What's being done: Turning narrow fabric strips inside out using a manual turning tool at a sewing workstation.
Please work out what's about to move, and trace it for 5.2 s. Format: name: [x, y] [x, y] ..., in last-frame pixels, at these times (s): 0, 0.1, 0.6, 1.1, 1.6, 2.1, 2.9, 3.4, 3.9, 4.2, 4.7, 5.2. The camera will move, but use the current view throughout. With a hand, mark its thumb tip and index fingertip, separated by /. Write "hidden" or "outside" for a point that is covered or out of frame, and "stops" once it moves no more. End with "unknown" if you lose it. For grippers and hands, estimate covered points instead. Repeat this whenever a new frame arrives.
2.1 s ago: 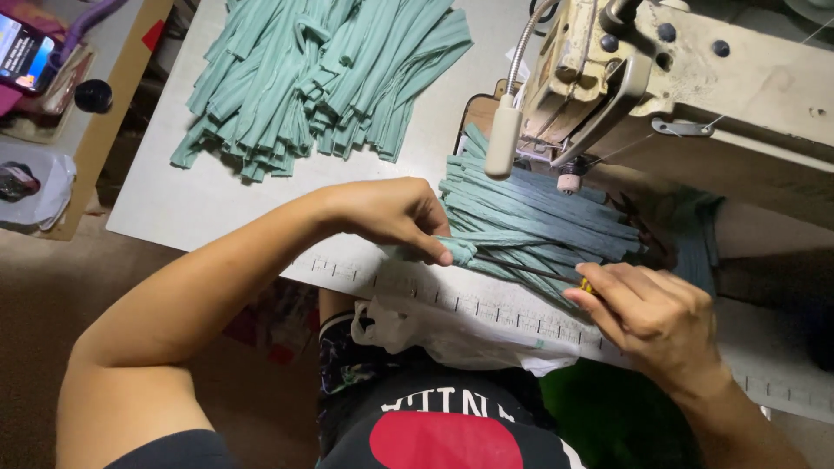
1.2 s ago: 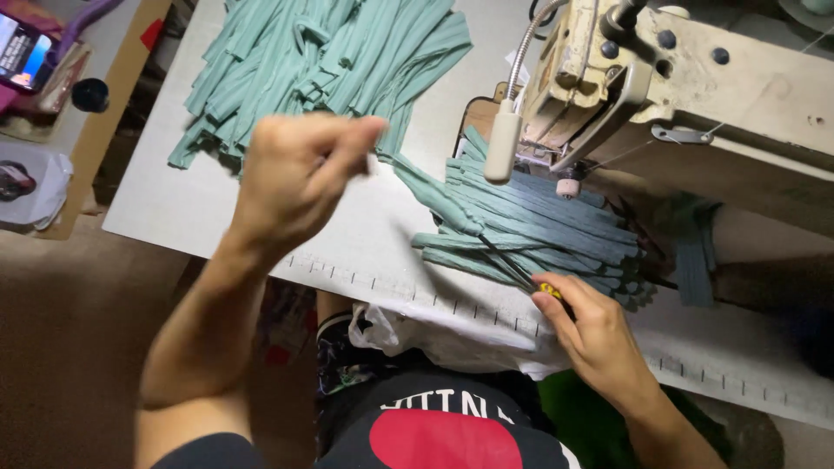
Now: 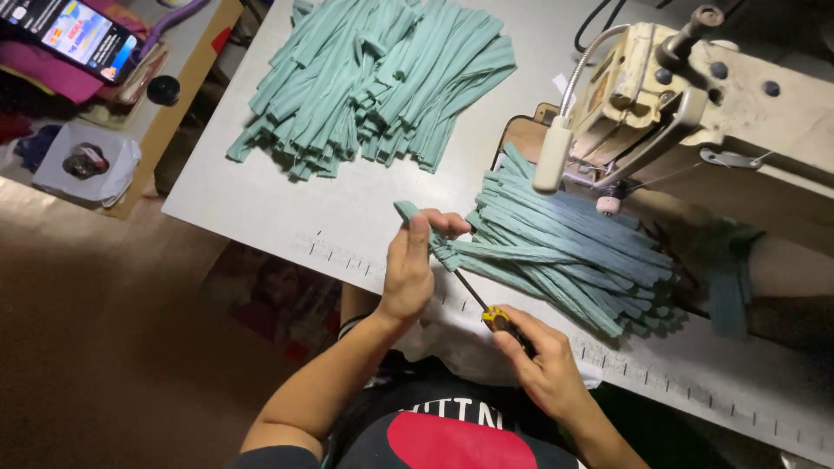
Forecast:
screwdriver with yellow and black handle: [485, 309] [490, 310] [498, 309] [510, 296] [625, 335] [692, 362] [769, 344] [723, 358] [625, 353] [592, 327] [601, 300] [598, 294]
mint green fabric strip: [433, 240] [432, 242] [466, 239] [486, 251] [513, 297] [605, 351] hidden hidden hidden hidden hidden hidden
mint green fabric strip: hidden hidden hidden hidden hidden hidden hidden [434, 209] [418, 187] [416, 286] [435, 274] [439, 273]
left hand: [421, 222]/[462, 233] [415, 220]/[450, 234] [473, 252]/[495, 277] [514, 291]/[535, 289] [481, 309]/[485, 319] [497, 378]/[509, 329] [463, 107]/[459, 107] [422, 212]/[407, 221] [415, 209]/[410, 203] [406, 286]/[419, 277] [444, 252]/[451, 254] [447, 251]/[454, 254]
right hand: [498, 335]/[497, 307] [502, 340]/[504, 309] [523, 334]/[498, 323] [525, 328]/[504, 319] [546, 372]/[578, 358] [615, 399]/[648, 380] [667, 308]/[710, 326] [644, 329]/[678, 348] [615, 379]/[622, 348] [594, 347]/[605, 311] [602, 310]/[617, 279] [600, 305]/[613, 273]

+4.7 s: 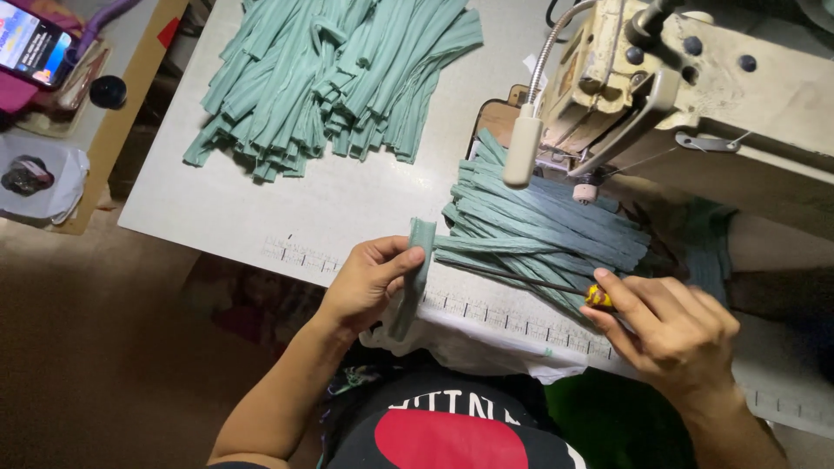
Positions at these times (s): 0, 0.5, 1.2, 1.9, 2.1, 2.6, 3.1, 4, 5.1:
screwdriver with yellow and black handle: [584, 294] [580, 288] [588, 294] [609, 280] [619, 302] [605, 306] [596, 307] [474, 313] [477, 318]
mint green fabric strip: [413, 276] [418, 276] [418, 287] [429, 274] [431, 295] [435, 290] [424, 281] [420, 213] [428, 237]
left hand: [420, 252]/[428, 253] [424, 252]/[431, 253] [460, 290]/[468, 279] [470, 270]/[476, 263] [474, 298]/[480, 291] [474, 298]/[476, 288] [468, 296]/[461, 293] [420, 230]/[454, 250] [424, 243]/[459, 256]
right hand: [586, 304]/[599, 272] [584, 299]/[595, 265] [603, 301]/[604, 273] [610, 291]/[623, 266] [622, 311]/[629, 281] [609, 311]/[619, 286] [598, 318]/[608, 292] [486, 335]/[481, 318] [495, 334]/[476, 333]

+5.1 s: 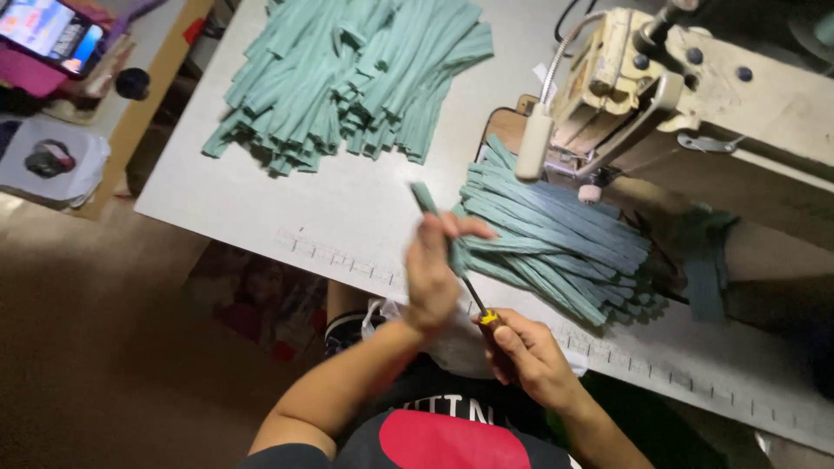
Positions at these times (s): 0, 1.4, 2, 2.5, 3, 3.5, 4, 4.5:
screwdriver with yellow and black handle: [482, 309] [667, 361] [759, 310] [804, 319] [727, 310] [683, 344] [544, 329] [555, 282]
mint green fabric strip: [438, 227] [557, 371] [609, 273] [617, 278] [539, 267] hidden hidden hidden
mint green fabric strip: hidden hidden hidden hidden outside [526, 341] [409, 218] [428, 250]
left hand: [437, 226]/[470, 242] [549, 357]/[538, 378] [471, 199]/[466, 213] outside outside [539, 335]/[553, 308] [411, 192]/[414, 178] [428, 255]/[440, 238]
right hand: [500, 323]/[480, 324] [572, 362]/[614, 363] [664, 279]/[724, 295] [660, 275]/[784, 317] [652, 262]/[681, 295] [567, 335]/[619, 345] [508, 345]/[540, 354] [532, 315]/[553, 304]

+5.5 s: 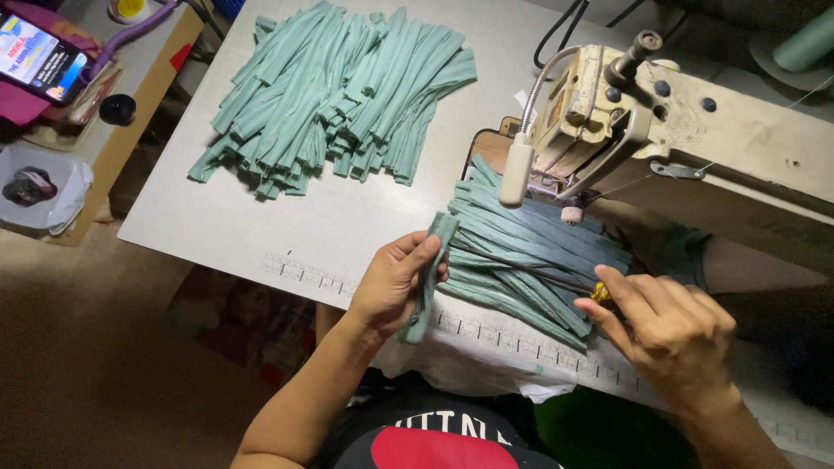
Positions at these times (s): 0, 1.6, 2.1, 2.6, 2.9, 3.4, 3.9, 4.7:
screwdriver with yellow and black handle: [589, 289] [670, 347] [691, 346] [701, 345] [608, 329] [490, 311] [456, 327] [463, 286]
mint green fabric strip: [430, 274] [522, 303] [552, 294] [563, 290] [485, 290] [400, 241] [361, 222] [419, 185]
right hand: [579, 300]/[602, 273] [660, 360]/[672, 333] [677, 360]/[692, 334] [685, 357]/[701, 330] [595, 347]/[608, 314] [505, 344]/[505, 301] [480, 353]/[456, 330] [470, 318]/[466, 292]

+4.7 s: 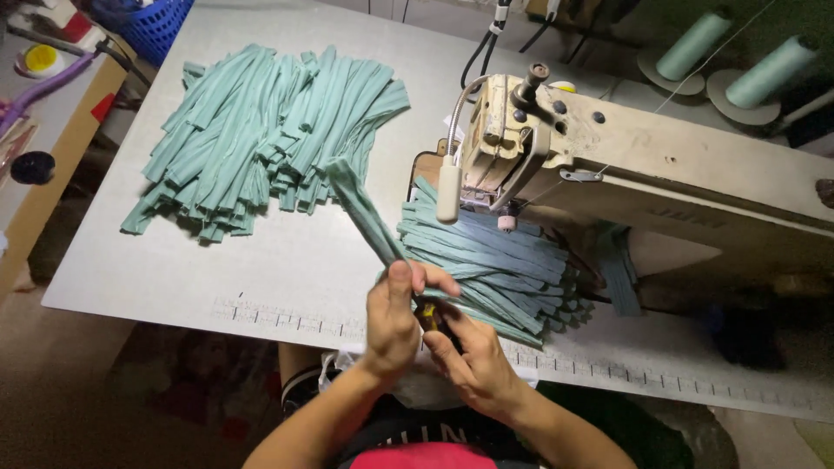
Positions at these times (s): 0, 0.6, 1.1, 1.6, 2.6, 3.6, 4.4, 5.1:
screwdriver with yellow and black handle: [422, 307] [296, 290] [320, 297] [305, 283] [409, 308] [417, 344] [527, 335] [538, 267]
mint green fabric strip: [366, 219] [194, 200] [260, 210] [230, 202] [336, 233] [383, 325] [487, 362] [477, 266]
left hand: [396, 267]/[418, 290] [212, 227]/[244, 249] [268, 231]/[289, 250] [237, 223]/[265, 237] [346, 251]/[384, 263] [248, 235]/[236, 227] [473, 362]/[444, 395] [323, 185]/[321, 213]
right hand: [432, 337]/[426, 312] [673, 219]/[618, 215] unknown

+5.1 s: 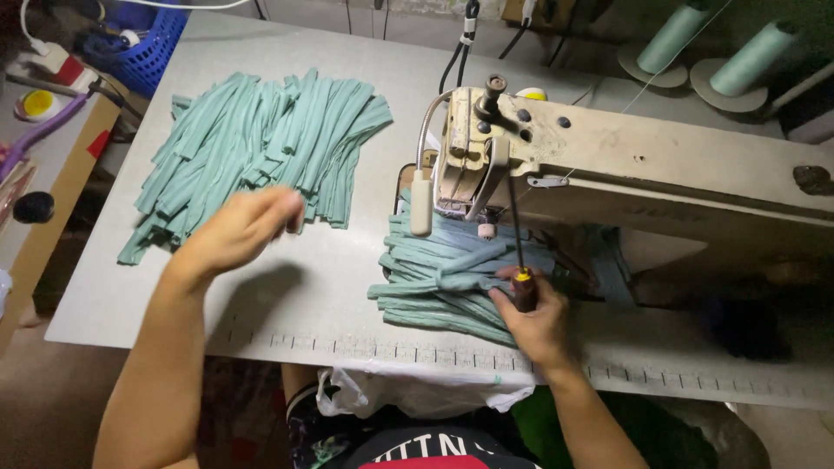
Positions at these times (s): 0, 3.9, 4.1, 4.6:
screwdriver with yellow and black handle: [521, 267] hidden [704, 313] [604, 379]
left hand: [301, 201]/[302, 229] [267, 145]/[264, 140] [327, 123]/[319, 126] [346, 72]/[346, 76]

